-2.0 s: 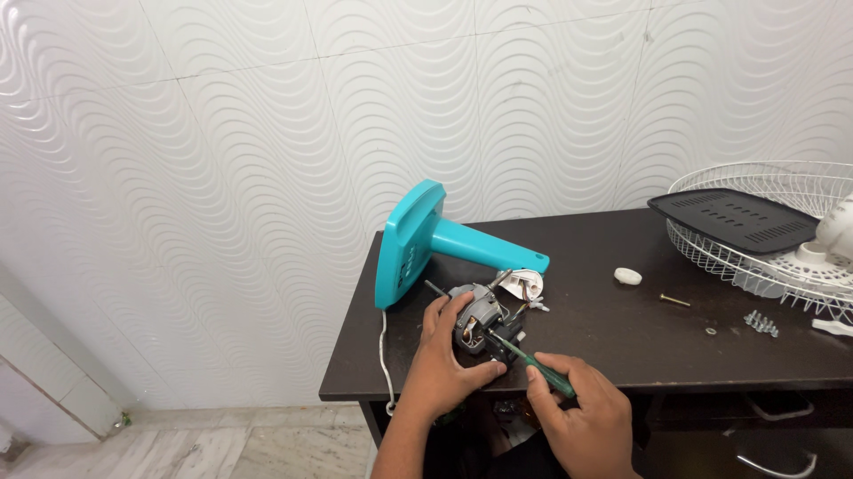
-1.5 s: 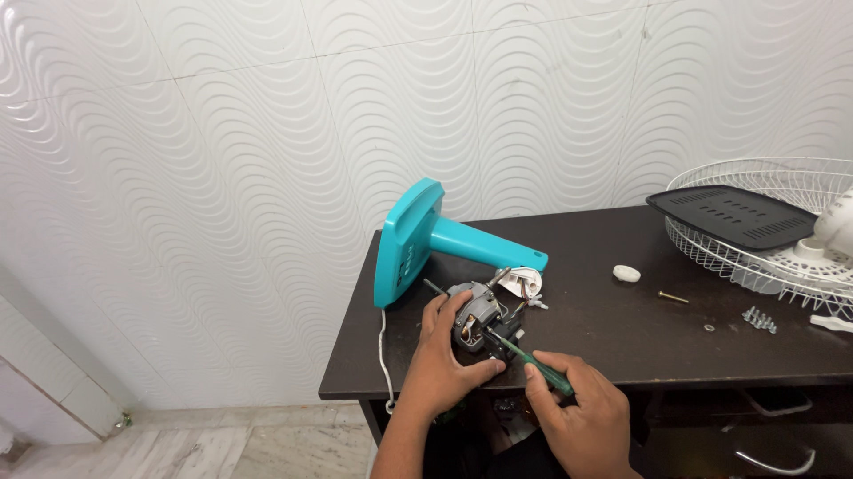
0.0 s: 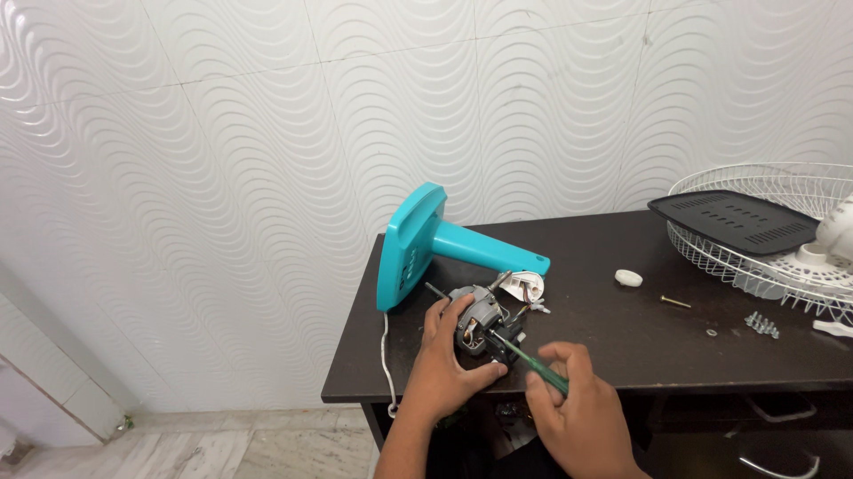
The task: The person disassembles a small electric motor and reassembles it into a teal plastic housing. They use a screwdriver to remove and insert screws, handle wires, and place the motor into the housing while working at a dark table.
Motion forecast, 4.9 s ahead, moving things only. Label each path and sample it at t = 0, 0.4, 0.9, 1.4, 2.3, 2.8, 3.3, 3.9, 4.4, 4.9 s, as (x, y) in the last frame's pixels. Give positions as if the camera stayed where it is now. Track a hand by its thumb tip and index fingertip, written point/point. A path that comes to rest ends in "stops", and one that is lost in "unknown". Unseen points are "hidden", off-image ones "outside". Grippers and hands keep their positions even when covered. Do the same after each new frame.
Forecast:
left hand: (503, 374)/(467, 296) (504, 374)/(465, 296) (503, 374)/(466, 295) (501, 375)/(467, 296) (513, 379)/(478, 292) (512, 381)/(481, 291) stops
right hand: (533, 374)/(544, 356) (536, 366)/(545, 350) (538, 363)/(549, 350) (535, 363)/(544, 352) (547, 372)/(563, 363) (548, 372)/(559, 359) (546, 372)/(562, 357) (546, 365)/(561, 347) (548, 370)/(564, 351) (546, 374)/(561, 356)

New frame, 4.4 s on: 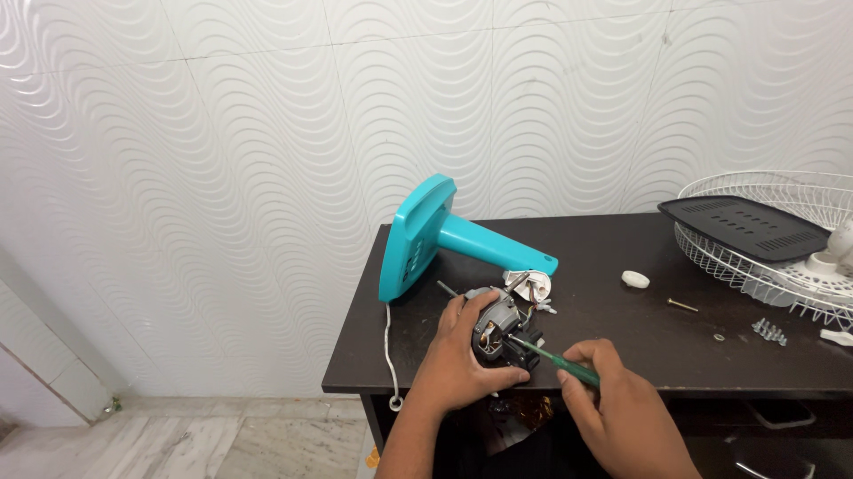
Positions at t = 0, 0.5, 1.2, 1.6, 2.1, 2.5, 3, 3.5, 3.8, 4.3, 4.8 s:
green-handled screwdriver: (558, 362) (555, 366) (555, 363) (558, 364) (558, 362) (556, 362) (554, 369) (553, 356) (552, 357) (531, 341) (538, 349)
left hand: (524, 385)/(492, 292) (521, 385)/(494, 293) (524, 379)/(498, 296) (521, 377)/(497, 298) (515, 369)/(497, 298) (512, 368)/(496, 298) (509, 367)/(489, 291) (509, 367)/(487, 295) (509, 366)/(487, 295) (508, 364)/(464, 287) (507, 361)/(461, 287)
right hand: (557, 374)/(572, 356) (555, 378)/(569, 361) (556, 375)/(568, 365) (554, 373)/(564, 356) (554, 370)/(560, 358) (553, 377)/(556, 355) (548, 379)/(552, 354) (550, 367)/(547, 353) (550, 357)/(546, 352) (551, 377)/(534, 339) (552, 350)/(544, 336)

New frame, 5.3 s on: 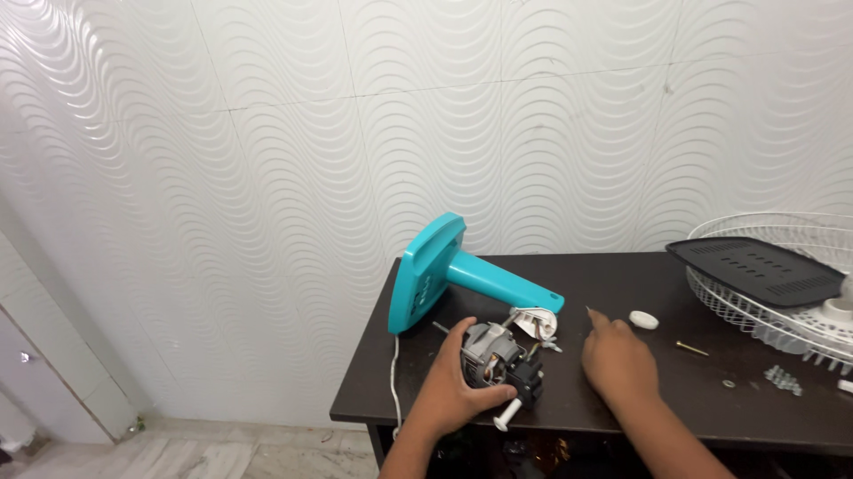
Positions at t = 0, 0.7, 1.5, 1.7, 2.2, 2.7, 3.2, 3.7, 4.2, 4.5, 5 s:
grey electric fan motor: (494, 358) (500, 352) (520, 334) (515, 335) (514, 332) (522, 324) (539, 303) hidden hidden hidden hidden
teal plastic fan base housing: (429, 273) (429, 273) (429, 273) (429, 273) (427, 272) (445, 280) (464, 287) (480, 290) stops
black switch block with white buttons: hidden hidden (395, 301) (395, 301) (395, 301) (395, 301) (395, 301) (395, 301) (443, 345) (470, 357) (493, 348)
left hand: (512, 394)/(468, 320) (504, 370)/(467, 329) (479, 351)/(480, 340) (461, 342)/(463, 338) (438, 328)/(403, 303) (455, 341)/(449, 322) (508, 385)/(497, 343) (553, 404)/(551, 376) (449, 357)/(463, 330) (455, 358)/(459, 334) (451, 329)/(444, 314)
right hand: (592, 336)/(595, 315) (538, 371)/(519, 325) (538, 360)/(542, 315) (536, 361)/(531, 321) (533, 365)/(531, 313) (510, 353)/(530, 300) (550, 310)/(542, 275) (536, 307)/(551, 269) (548, 314)/(559, 265) (552, 315)/(560, 269) (545, 307)/(562, 271)

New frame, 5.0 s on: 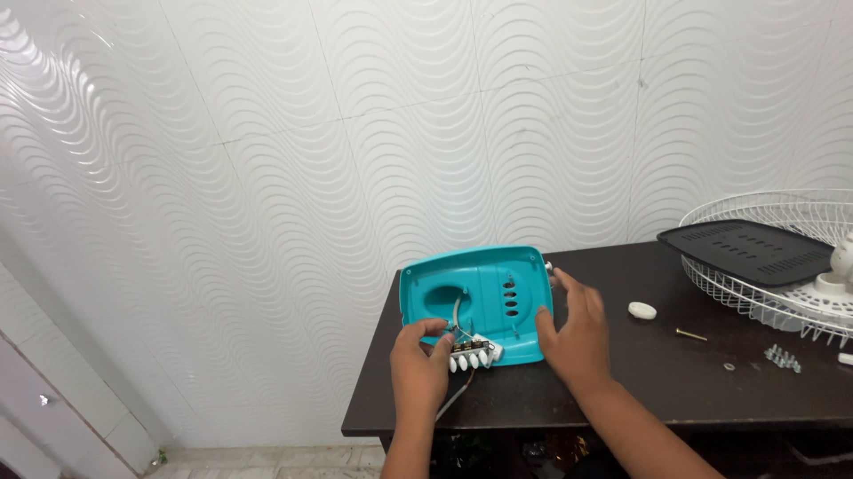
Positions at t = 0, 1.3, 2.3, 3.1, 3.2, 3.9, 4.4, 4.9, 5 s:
black switch block with white buttons: (468, 354) (526, 312) (536, 314) (519, 311) (518, 311) (522, 305) (519, 313) (521, 312) (526, 313)
left hand: (451, 339)/(444, 325) (502, 307)/(494, 253) (510, 311)/(491, 255) (503, 300)/(476, 259) (503, 301)/(476, 261) (506, 299)/(483, 258) (514, 309)/(484, 266) stops
right hand: (541, 310)/(555, 273) (520, 323)/(528, 305) (524, 317)/(526, 309) (524, 318)/(550, 288) (520, 320)/(551, 291) (514, 320)/(544, 281) (518, 314)/(545, 290) (513, 323)/(545, 285) (512, 326)/(546, 284)

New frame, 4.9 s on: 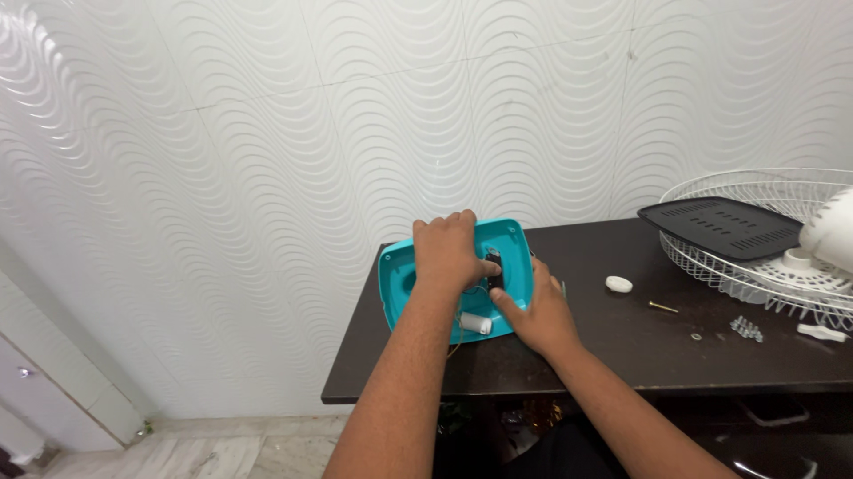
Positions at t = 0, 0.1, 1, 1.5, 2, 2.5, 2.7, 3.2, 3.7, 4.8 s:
right hand: (496, 294)/(529, 258) (495, 297)/(531, 257) (498, 296)/(533, 257) (541, 283)/(564, 270) (774, 351)/(769, 342) (767, 347)/(768, 326) stops

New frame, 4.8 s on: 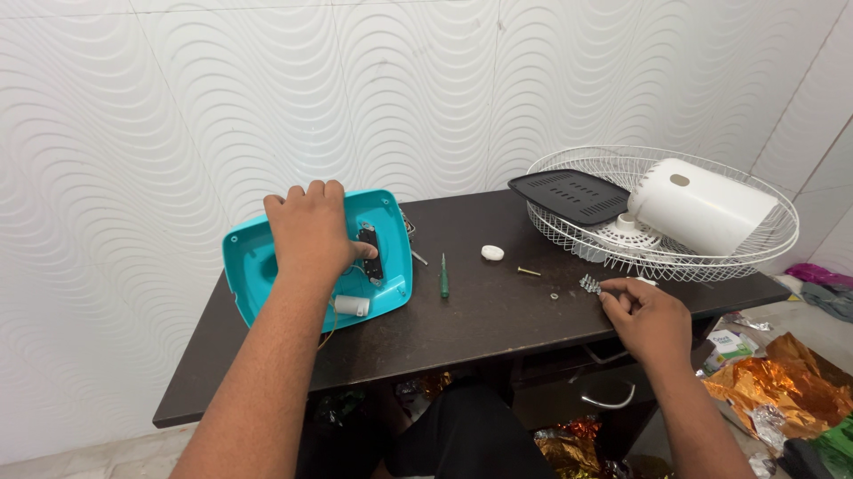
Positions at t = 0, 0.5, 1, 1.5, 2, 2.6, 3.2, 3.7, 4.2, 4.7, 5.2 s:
small silver screw: hidden hidden hidden hidden hidden hidden hidden (598, 290) (598, 281) (400, 238) (375, 234)
right hand: (603, 299)/(605, 287) (601, 298)/(607, 291) (605, 297)/(609, 289) (598, 297)/(604, 289) (601, 297)/(607, 286) (603, 295)/(606, 288) (597, 296)/(604, 287) (600, 294)/(604, 286) (597, 278)/(596, 278) (402, 242)/(406, 236) (382, 239)/(381, 230)

